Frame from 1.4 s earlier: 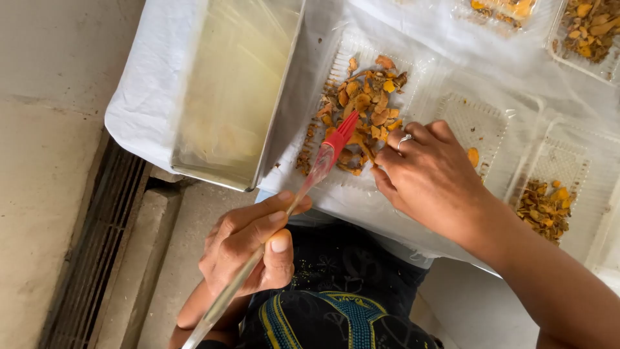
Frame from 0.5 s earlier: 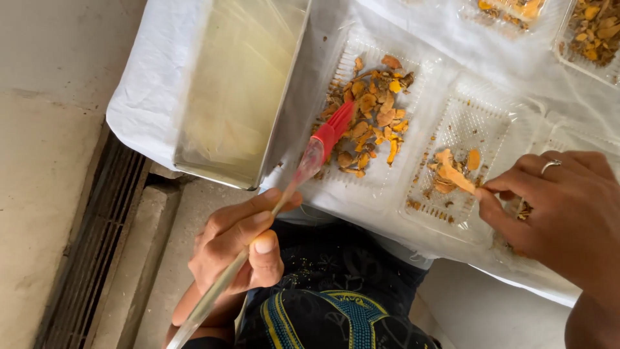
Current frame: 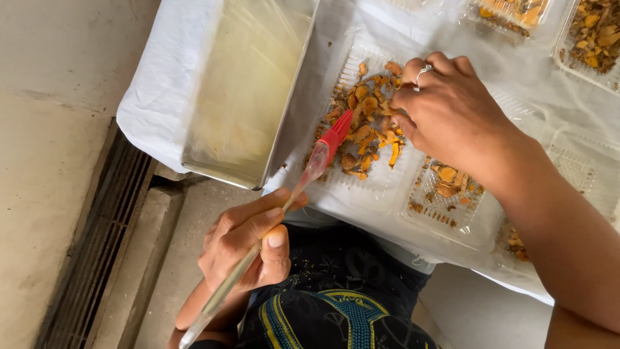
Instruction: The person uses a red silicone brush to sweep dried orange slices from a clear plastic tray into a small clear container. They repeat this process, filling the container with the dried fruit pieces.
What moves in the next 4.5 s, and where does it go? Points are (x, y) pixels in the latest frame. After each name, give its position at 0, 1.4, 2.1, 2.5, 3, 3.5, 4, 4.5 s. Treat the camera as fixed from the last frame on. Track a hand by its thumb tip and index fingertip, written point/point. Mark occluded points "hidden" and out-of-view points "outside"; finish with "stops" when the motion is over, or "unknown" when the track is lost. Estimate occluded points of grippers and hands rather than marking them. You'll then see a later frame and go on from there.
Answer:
red silicone brush with clear handle: (281, 213) (299, 218) (325, 225) (337, 222) (305, 219) (327, 222) (340, 233) (296, 216)
small dried orange slice: hidden hidden (405, 128) (401, 143) hidden hidden hidden hidden
thin dried orange slice: hidden hidden hidden hidden hidden hidden (421, 141) (459, 161)
left hand: (277, 235)/(277, 215) (301, 231)/(299, 218) (326, 243)/(326, 226) (345, 226)/(348, 210) (305, 236)/(302, 220) (321, 240)/(324, 226) (334, 254)/(333, 241) (292, 234)/(293, 218)
right hand: (394, 122)/(404, 114) (408, 165)/(420, 140) (407, 138)/(402, 133) (413, 152)/(403, 139) (419, 165)/(416, 139) (403, 155)/(403, 153) (423, 153)/(416, 140) (460, 175)/(459, 158)

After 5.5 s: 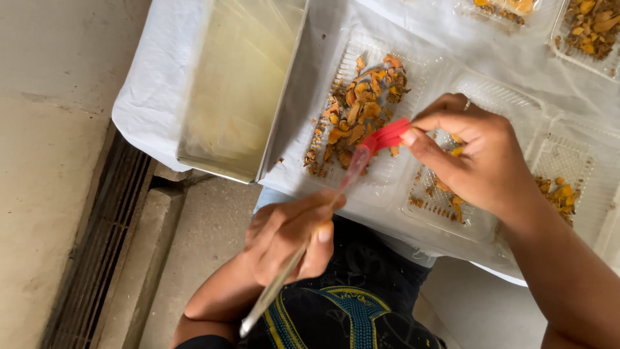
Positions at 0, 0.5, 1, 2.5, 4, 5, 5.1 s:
red silicone brush with clear handle: (325, 213) (279, 208) (283, 212) (284, 214) (270, 213) (277, 203) (273, 205)
left hand: (326, 224)/(324, 212) (272, 236)/(268, 216) (277, 243)/(274, 224) (279, 244)/(276, 225) (263, 240)/(258, 222) (271, 228)/(269, 212) (267, 232)/(264, 213)
right hand: (406, 138)/(401, 138) (423, 127)/(420, 121) (380, 121)/(382, 120) (344, 156)/(347, 143) (374, 141)/(371, 128) (430, 150)/(426, 141) (391, 120)/(384, 106)

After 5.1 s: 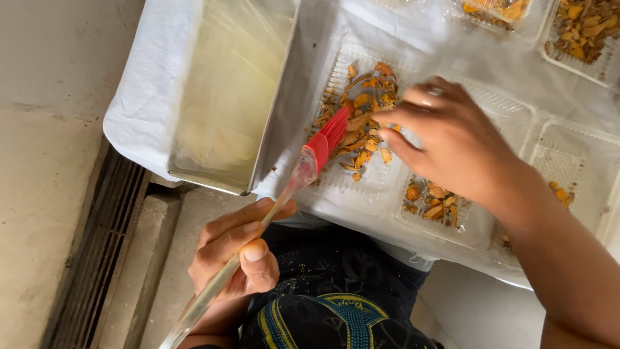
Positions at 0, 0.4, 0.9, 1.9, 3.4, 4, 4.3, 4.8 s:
red silicone brush with clear handle: (265, 221) (271, 216) (316, 226) (273, 226) (271, 219) (312, 228) (280, 236) (246, 223)
yellow-orange dried slice: hidden (369, 125) (399, 131) hidden hidden hidden hidden hidden
small dried orange slice: hidden hidden hidden hidden hidden (389, 137) (436, 158) hidden
left hand: (259, 248)/(256, 229) (264, 245)/(262, 224) (319, 236)/(319, 225) (268, 253)/(265, 234) (263, 252)/(259, 231) (314, 242)/(315, 225) (271, 271)/(265, 250) (230, 262)/(222, 240)
right hand: (383, 131)/(377, 117) (378, 129)/(372, 118) (405, 142)/(401, 133) (368, 147)/(370, 148) (358, 121)/(359, 110) (396, 146)/(393, 146) (440, 167)/(433, 164) (348, 109)/(352, 117)

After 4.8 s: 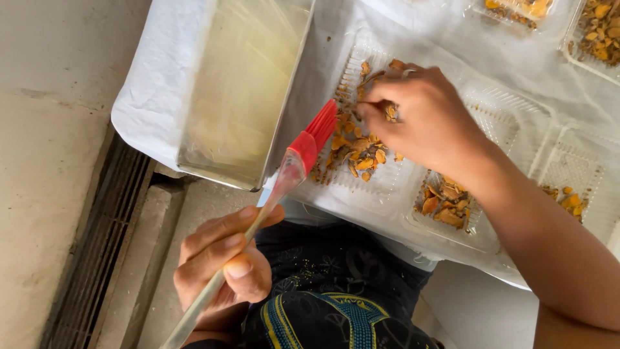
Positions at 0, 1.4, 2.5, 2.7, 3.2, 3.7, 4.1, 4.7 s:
red silicone brush with clear handle: (258, 221) (271, 228) (276, 229) (267, 233) (303, 231) (282, 230) (269, 233) (316, 235)
pale dried slice: hidden hidden hidden hidden (384, 138) (485, 161) hidden hidden
left hand: (241, 260)/(233, 238) (272, 249)/(272, 228) (274, 257)/(271, 232) (264, 258)/(262, 236) (294, 265)/(292, 244) (280, 252)/(281, 233) (268, 259)/(266, 239) (321, 239)/(322, 227)
right hand: (363, 106)/(366, 114) (379, 123)/(387, 122) (416, 151)/(412, 140) (358, 150)/(356, 142) (393, 145)/(383, 136) (487, 163)/(500, 161) (374, 161)/(376, 152) (420, 142)/(410, 139)

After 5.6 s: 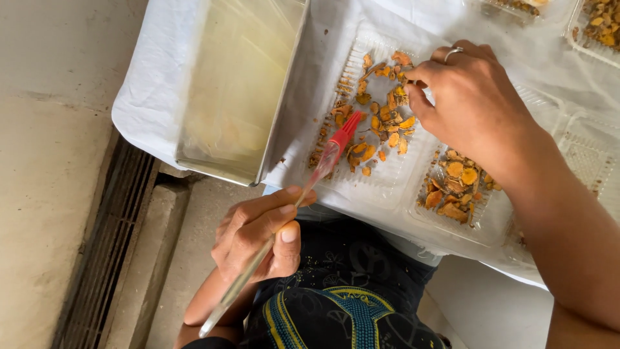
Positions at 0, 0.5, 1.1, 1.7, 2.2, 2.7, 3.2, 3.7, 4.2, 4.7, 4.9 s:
red silicone brush with clear handle: (289, 215) (293, 215) (297, 207) (295, 214) (342, 210) (316, 212) (313, 208) (323, 218) (296, 221) (294, 215) (298, 213)
dark-edged dried slice: hidden (397, 94) (519, 126) hidden hidden hidden hidden hidden hidden hidden hidden
reddish orange dried slice: (401, 58) (401, 58) (401, 58) (407, 83) (412, 106) hidden hidden hidden hidden hidden hidden
orange-brown dried slice: hidden hidden (406, 78) (406, 78) (406, 78) (406, 78) (412, 88) (450, 100) hidden hidden hidden
left hand: (289, 225)/(290, 212) (291, 236)/(290, 217) (296, 224)/(297, 208) (297, 230)/(297, 214) (346, 218)/(345, 203) (316, 225)/(318, 210) (315, 220)/(313, 205) (331, 219)/(331, 205) (296, 237)/(296, 215) (300, 223)/(300, 208) (304, 222)/(304, 208)
right hand: (411, 84)/(409, 78) (407, 100)/(398, 92) (507, 126)/(513, 114) (410, 86)/(406, 75) (413, 128)/(407, 108) (474, 108)/(473, 89) (419, 95)/(413, 90) (457, 109)/(453, 100) (413, 120)/(408, 92) (395, 112)/(390, 111) (395, 111)/(387, 108)

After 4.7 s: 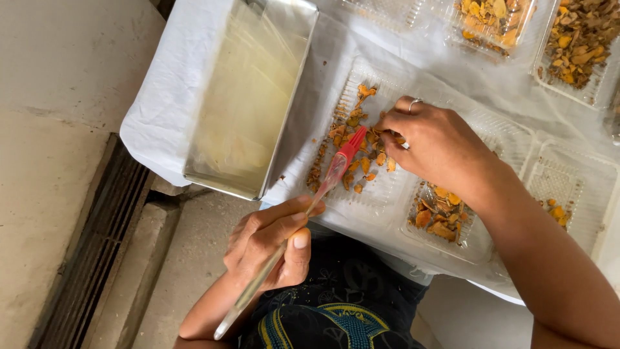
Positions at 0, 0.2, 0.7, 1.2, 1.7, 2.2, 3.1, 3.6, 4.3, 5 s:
red silicone brush with clear handle: (296, 226) (300, 224) (332, 229) (293, 228) (281, 224) (314, 234) (281, 219) (325, 221) (292, 225) (289, 223)
small yellow dried slice: (379, 129) (380, 130) (390, 132) (443, 167) (443, 167) (443, 167) (443, 167) (443, 167) (443, 167) hidden
curled dried orange slice: (366, 91) (366, 91) (366, 91) (366, 91) (382, 106) (401, 126) hidden hidden hidden hidden
small dried orange slice: hidden hidden hidden hidden hidden hidden hidden (403, 142) (461, 145) hidden
left hand: (301, 233)/(302, 220) (305, 232)/(306, 219) (336, 243)/(334, 230) (290, 251)/(288, 233) (285, 237)/(283, 222) (307, 260)/(305, 240) (286, 230)/(284, 217) (328, 231)/(330, 217) (293, 237)/(294, 223) (293, 231)/(292, 219)
right hand: (385, 136)/(381, 135) (385, 135)/(378, 132) (402, 144)/(393, 128) (436, 130)/(423, 115) (376, 107)/(372, 106) (403, 130)/(398, 119) (361, 154)/(371, 153) (409, 142)/(395, 125) (471, 159)/(460, 143) (390, 169)/(374, 152)

